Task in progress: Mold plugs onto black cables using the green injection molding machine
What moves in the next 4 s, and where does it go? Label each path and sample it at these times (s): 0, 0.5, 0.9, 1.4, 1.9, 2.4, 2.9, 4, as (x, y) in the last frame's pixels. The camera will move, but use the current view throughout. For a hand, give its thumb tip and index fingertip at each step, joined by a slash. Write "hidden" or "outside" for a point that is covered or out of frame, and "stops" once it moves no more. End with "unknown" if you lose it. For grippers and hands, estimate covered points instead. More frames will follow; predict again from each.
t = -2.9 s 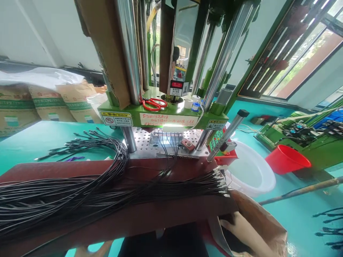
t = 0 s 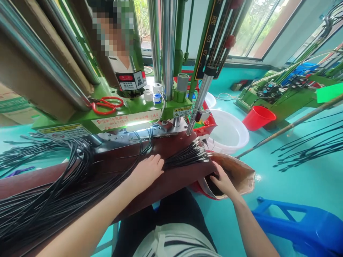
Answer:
bunch of black cables with metal tips: (153, 168) (146, 154) (146, 155) (154, 158) (173, 183) (179, 181) (174, 182) (168, 179)
left hand: (161, 170)/(159, 167) (157, 155)/(153, 154) (154, 157)/(153, 153) (156, 162)/(154, 162) (179, 195)/(178, 199) (186, 170)/(188, 178) (180, 160)/(181, 166) (183, 170)/(176, 174)
right hand: (212, 175)/(211, 161) (222, 165)/(221, 153) (188, 172)/(181, 170) (180, 158)/(175, 144) (162, 187)/(148, 181) (170, 158)/(159, 157) (167, 157)/(155, 152) (186, 160)/(179, 159)

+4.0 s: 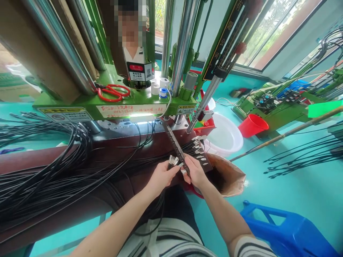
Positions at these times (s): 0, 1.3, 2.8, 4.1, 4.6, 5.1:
slotted metal jig bar: (175, 143) (169, 147) (169, 148) (166, 151) (163, 153) (170, 148)
bunch of black cables with metal tips: (167, 173) (165, 172) (152, 178) (153, 180) (149, 180) (154, 180)
left hand: (182, 165)/(175, 169) (176, 163)/(172, 168) (155, 153)/(157, 155) (159, 154)/(160, 161) (160, 154)/(156, 162) (146, 148)/(144, 147)
right hand: (185, 156)/(179, 155) (181, 162)/(176, 154) (181, 162)/(176, 155) (180, 164)/(174, 157) (177, 168)/(171, 158) (182, 162)/(177, 155)

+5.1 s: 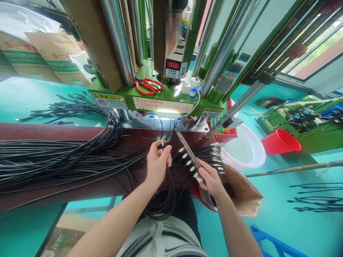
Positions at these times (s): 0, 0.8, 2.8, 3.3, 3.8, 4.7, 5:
slotted metal jig bar: (188, 150) (180, 154) hidden hidden (172, 137) stops
bunch of black cables with metal tips: (170, 178) (167, 182) hidden hidden hidden (176, 154) (176, 154)
bunch of black cables with plugs: (165, 136) (165, 136) hidden hidden hidden (168, 130) (169, 129)
left hand: (168, 145)/(165, 144) (173, 149)/(166, 159) unknown
right hand: (199, 167)/(194, 158) (194, 172)/(188, 161) unknown

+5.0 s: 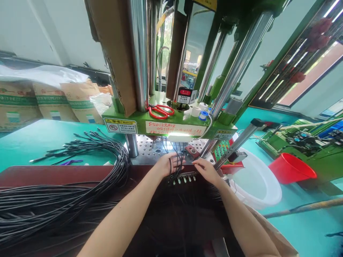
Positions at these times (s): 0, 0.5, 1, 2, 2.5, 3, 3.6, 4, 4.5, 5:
slotted metal jig bar: hidden (170, 142) (170, 142) hidden hidden (176, 142) (173, 155) (174, 158) (176, 162) (177, 164)
bunch of black cables with plugs: (176, 164) (175, 164) (175, 164) (175, 163) (173, 158) (187, 174) (177, 228) (75, 196) (77, 145) hidden
left hand: (178, 154)/(180, 155) (177, 154)/(180, 154) (177, 154)/(179, 154) (178, 154)/(178, 153) (176, 146)/(177, 145) (190, 159)/(195, 161) (190, 209)/(191, 220) (73, 161)/(66, 181) (90, 136)/(87, 146) (154, 188)/(151, 190)

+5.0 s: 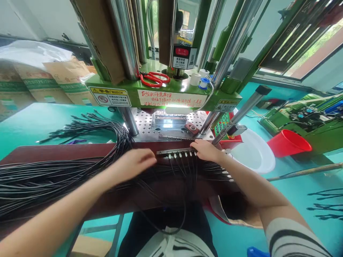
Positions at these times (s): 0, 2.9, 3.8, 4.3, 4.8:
slotted metal jig bar: (176, 151) (172, 121) stops
bunch of black cables with metal tips: (185, 171) (173, 141) stops
left hand: (155, 159)/(153, 161) (164, 119)/(165, 117) (172, 119)/(173, 119) (173, 120)/(176, 120) (173, 122)/(173, 120)
right hand: (200, 150)/(192, 148) (182, 119)/(181, 118) (178, 117)/(175, 117) (175, 116)/(171, 117) unknown

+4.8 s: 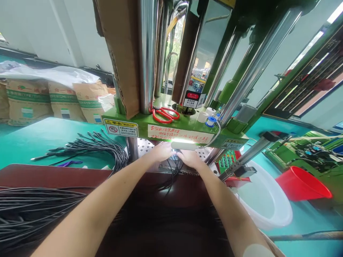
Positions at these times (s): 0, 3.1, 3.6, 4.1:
bunch of black cables with metal tips: (174, 172) (173, 180) stops

